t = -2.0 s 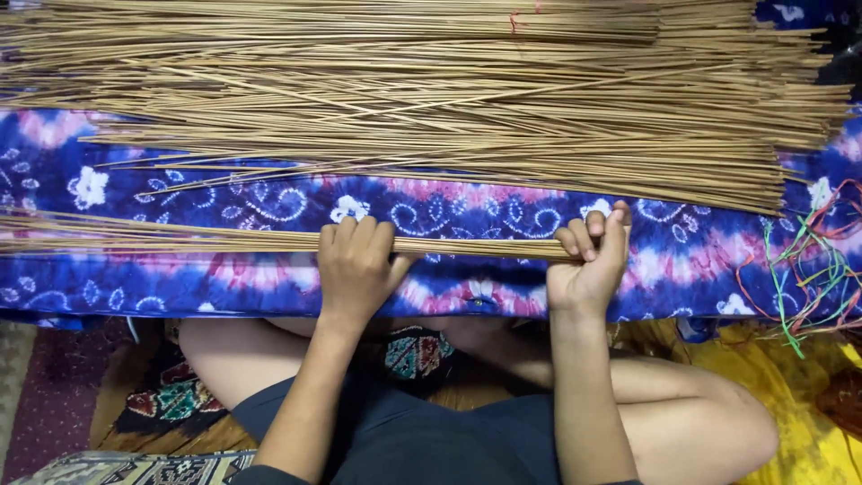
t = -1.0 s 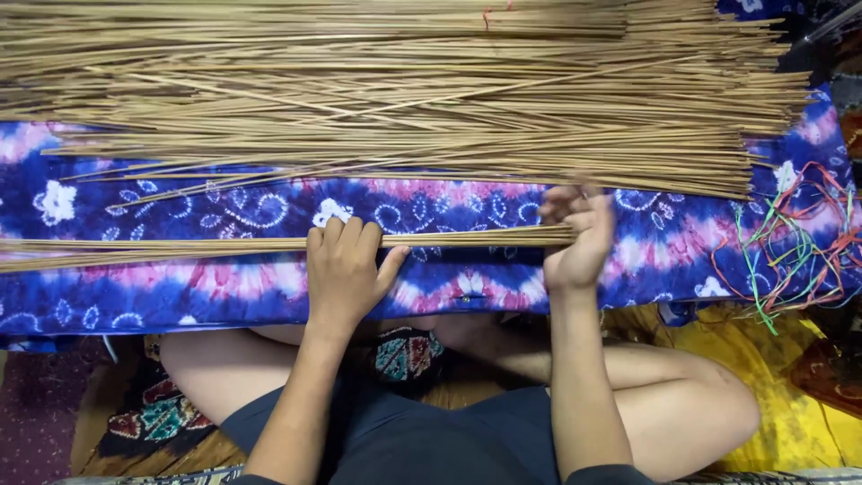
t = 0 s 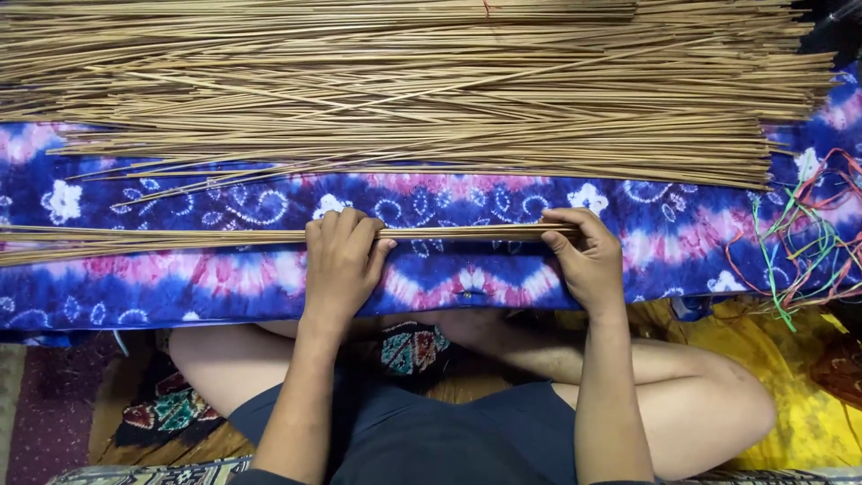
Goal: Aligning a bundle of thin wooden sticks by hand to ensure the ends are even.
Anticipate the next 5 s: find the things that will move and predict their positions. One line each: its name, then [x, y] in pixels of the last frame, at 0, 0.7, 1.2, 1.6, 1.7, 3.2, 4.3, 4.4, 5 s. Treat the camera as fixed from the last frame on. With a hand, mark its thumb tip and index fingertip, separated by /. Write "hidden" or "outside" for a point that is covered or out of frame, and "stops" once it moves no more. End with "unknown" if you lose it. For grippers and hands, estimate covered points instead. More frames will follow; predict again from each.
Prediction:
left hand: [397, 238]/[380, 232] [394, 232]/[379, 229] [393, 230]/[376, 229] [391, 230]/[376, 229] [392, 230]/[377, 229] [391, 228]/[378, 229] [388, 225]/[376, 224] [388, 225]/[376, 222] [400, 241]/[387, 216]
right hand: [540, 232]/[545, 214] [540, 231]/[547, 211] [541, 229]/[545, 213] [528, 240]/[542, 216] [532, 237]/[542, 214] [542, 233]/[550, 213] [552, 228]/[558, 209] [552, 229]/[558, 209] [554, 221]/[539, 208]

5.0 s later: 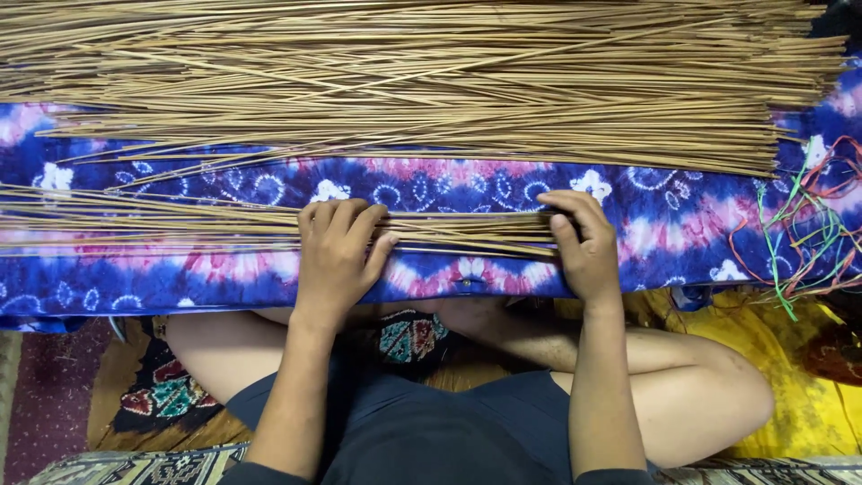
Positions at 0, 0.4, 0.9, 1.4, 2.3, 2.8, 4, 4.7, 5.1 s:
small bundle of thin wooden sticks: [285, 226] [279, 229] [266, 238] [261, 241] [287, 257] [293, 258] [294, 266] [294, 251] [293, 241]
left hand: [398, 233]/[385, 208] [391, 257]/[372, 208] [393, 250]/[349, 234] [392, 251]/[352, 231] [295, 233]/[281, 254] [357, 228]/[345, 251] [307, 240]/[299, 263] [332, 243]/[306, 241] [352, 244]/[318, 233]
right hand: [555, 214]/[539, 201] [507, 243]/[512, 220] [517, 261]/[520, 240] [508, 261]/[518, 245] [667, 209]/[596, 173] [605, 218]/[561, 212] [597, 207]/[553, 220] [547, 252]/[566, 233] [577, 249]/[585, 222]

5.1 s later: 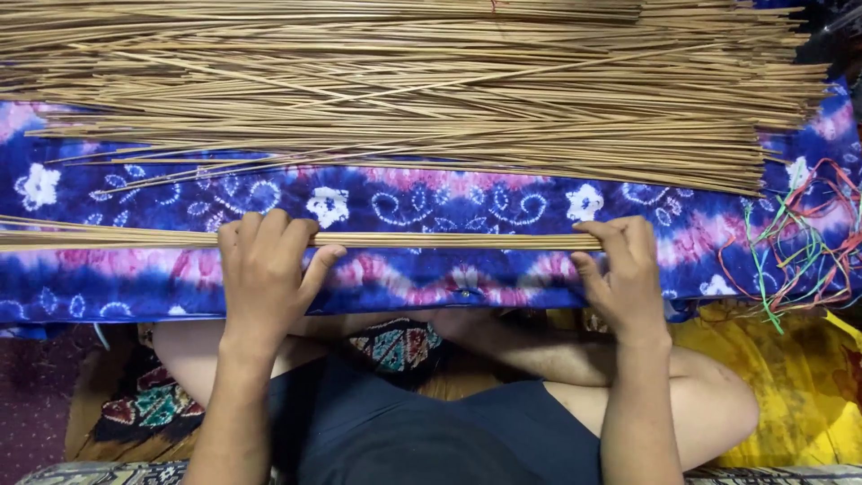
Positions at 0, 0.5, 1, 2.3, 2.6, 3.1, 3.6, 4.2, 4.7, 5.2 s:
small bundle of thin wooden sticks: [294, 240] [291, 245] [290, 249] [277, 264] stops
single thin wooden stick: hidden hidden hidden hidden [437, 178] [385, 207] [332, 274] [402, 270] [359, 260] [329, 237]
left hand: [350, 245]/[314, 234] [346, 254]/[321, 230] [345, 257]/[321, 241] [355, 224]/[339, 210] [366, 191]/[362, 169] [305, 209]/[306, 211] [362, 270]/[352, 284] [318, 270]/[311, 275] [360, 250]/[352, 251] [343, 235]/[324, 239]
right hand: [572, 254]/[580, 228] [547, 247]/[551, 230] [544, 250]/[544, 235] [560, 222]/[552, 200] [536, 215]/[533, 185] [548, 205]/[562, 170] [464, 259]/[475, 258] [495, 259]/[499, 261] [514, 258]/[516, 256] [480, 233]/[486, 228]

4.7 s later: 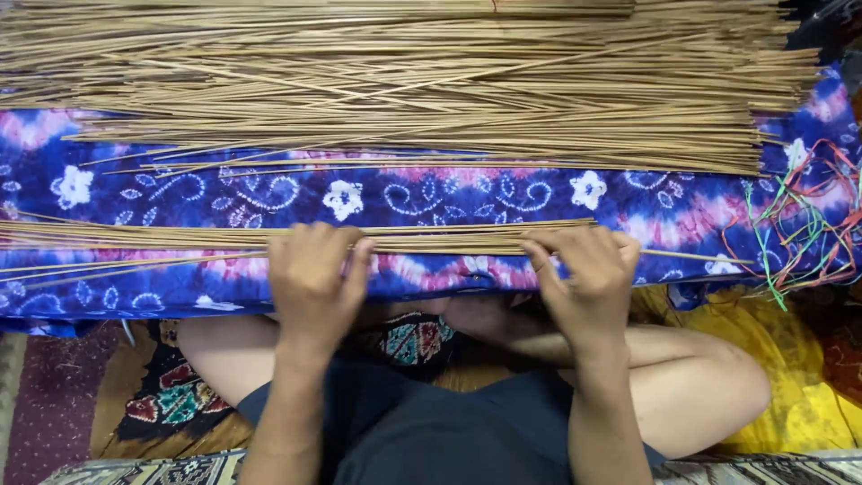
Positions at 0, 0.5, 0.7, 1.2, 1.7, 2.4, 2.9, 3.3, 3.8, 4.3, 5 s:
single thin wooden stick: [370, 248] [341, 228] [326, 214] [371, 216] [270, 252] [241, 260] [236, 259] [229, 257] [240, 268] [255, 268] [279, 253]
left hand: [372, 238]/[364, 240] [354, 226]/[337, 230] [314, 211]/[301, 223] [331, 223]/[319, 230] [353, 240]/[341, 239] [381, 245]/[369, 252] [371, 243]/[360, 249] [365, 238]/[355, 243] [380, 243]/[373, 250] [372, 248]/[373, 250] [375, 251]/[368, 251]
right hand: [521, 242]/[523, 240] [487, 219]/[493, 213] [504, 206]/[507, 205] [508, 212]/[506, 208] [516, 238]/[514, 231] [512, 251]/[518, 233] [519, 249]/[526, 230] [510, 245]/[518, 230] [483, 250]/[484, 249] [512, 251]/[507, 247] [498, 254]/[492, 250]

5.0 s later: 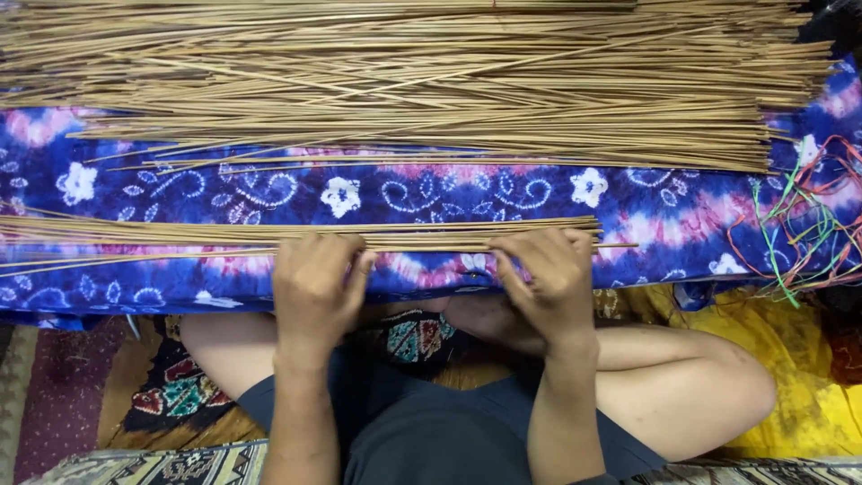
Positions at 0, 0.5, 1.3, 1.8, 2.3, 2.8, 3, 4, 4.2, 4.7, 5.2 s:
single thin wooden stick: [276, 252] [310, 261] [363, 264] [396, 257] [397, 256] [411, 264] [404, 260] [376, 240] [357, 255] [312, 258] [256, 269]
left hand: [372, 250]/[365, 249] [384, 258]/[379, 261] [396, 256]/[388, 263] [385, 253]/[380, 260] [372, 253]/[360, 262] [372, 253]/[364, 260] [372, 254]/[365, 262] [333, 240]/[327, 245] [359, 245]/[352, 251] [343, 244]/[336, 248] [361, 253]/[352, 252]
right hand: [497, 252]/[491, 248] [466, 256]/[462, 251] [474, 258]/[468, 256] [478, 256]/[472, 254] [499, 252]/[495, 250] [483, 259]/[477, 255] [479, 262]/[473, 258] [517, 246]/[513, 243] [510, 244]/[505, 242] [514, 245]/[508, 240] [503, 255]/[495, 248]

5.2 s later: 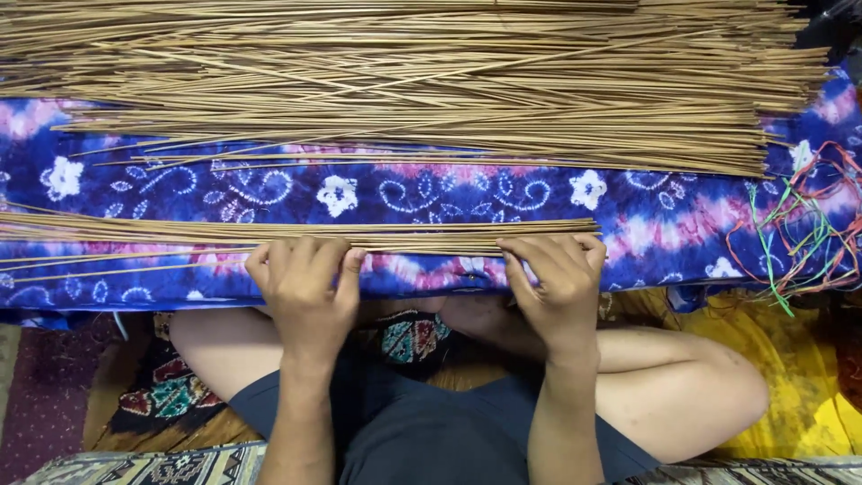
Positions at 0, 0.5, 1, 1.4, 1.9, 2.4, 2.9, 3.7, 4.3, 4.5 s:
single thin wooden stick: [256, 261] [246, 261] [244, 267] [240, 261] [246, 252] [250, 251] [250, 252] [300, 267] [372, 255] [418, 250]
left hand: [362, 248]/[353, 246] [342, 247]/[321, 249] [338, 258]/[316, 260] [395, 259]/[387, 255] [468, 258]/[464, 259] [448, 244]/[446, 259] [412, 254]/[415, 268] [389, 257]/[381, 256] [363, 249]/[338, 245] [355, 245]/[329, 255]
right hand: [505, 252]/[498, 246] [533, 250]/[531, 244] [520, 255]/[520, 250] [497, 258]/[496, 259] [484, 263]/[485, 264] [481, 262]/[480, 263] [490, 258]/[492, 258] [486, 253]/[482, 254] [507, 242]/[509, 244] [489, 244]/[492, 245]

